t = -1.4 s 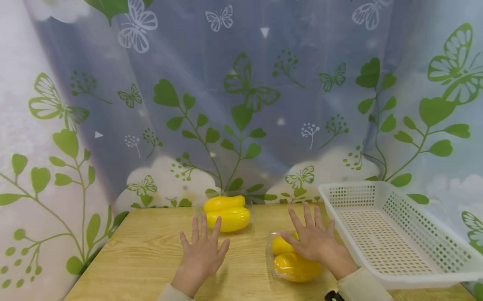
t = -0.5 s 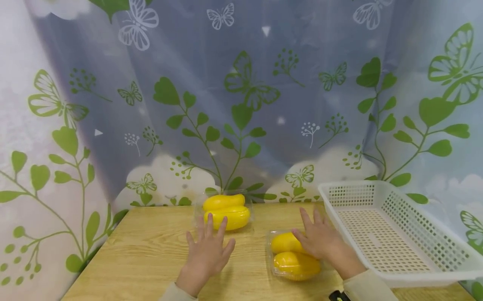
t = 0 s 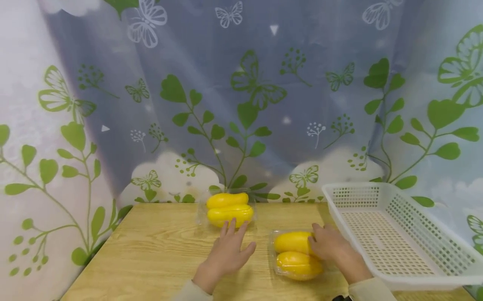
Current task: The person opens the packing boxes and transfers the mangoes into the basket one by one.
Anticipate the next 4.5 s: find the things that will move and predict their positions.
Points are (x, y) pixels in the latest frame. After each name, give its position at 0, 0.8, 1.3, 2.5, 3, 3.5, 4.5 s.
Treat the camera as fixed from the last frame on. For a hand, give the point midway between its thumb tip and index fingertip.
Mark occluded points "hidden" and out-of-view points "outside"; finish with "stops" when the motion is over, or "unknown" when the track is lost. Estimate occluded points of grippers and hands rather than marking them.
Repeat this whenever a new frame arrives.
clear plastic clamshell box of mangoes: (296, 255) (287, 254) (278, 255) (270, 256) (266, 254) (262, 253) (261, 253)
large yellow mango: (294, 242) (287, 242) (278, 244) (271, 245) (268, 244) (264, 243) (261, 243)
left hand: (252, 228) (260, 236) (255, 237) (254, 239) (250, 238) (247, 237) (248, 242)
right hand: (309, 226) (298, 229) (291, 228) (285, 233) (282, 232) (278, 232) (278, 242)

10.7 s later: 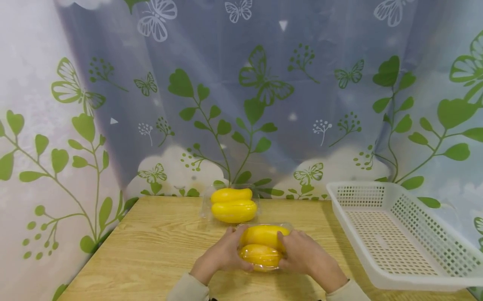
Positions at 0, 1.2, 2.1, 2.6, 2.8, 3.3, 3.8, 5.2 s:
right hand: (279, 246) (279, 243) (282, 240) (284, 243) (285, 242) (286, 235) (296, 229) (291, 237)

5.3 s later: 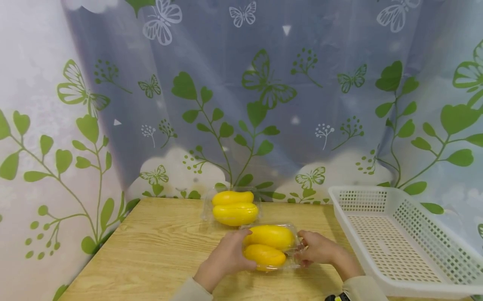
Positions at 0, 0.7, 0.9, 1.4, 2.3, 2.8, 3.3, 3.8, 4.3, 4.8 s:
left hand: (254, 244) (251, 239) (249, 235) (247, 231) (244, 236) stops

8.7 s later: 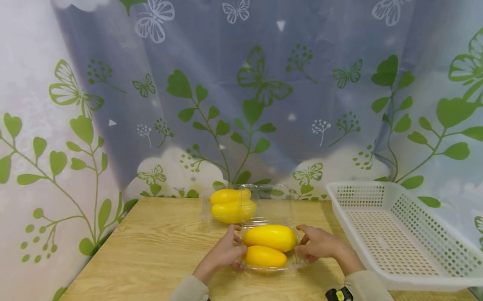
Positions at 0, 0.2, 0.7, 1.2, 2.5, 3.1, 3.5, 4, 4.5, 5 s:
right hand: (293, 234) (292, 234) (292, 233) (292, 232) (282, 229) (272, 230) stops

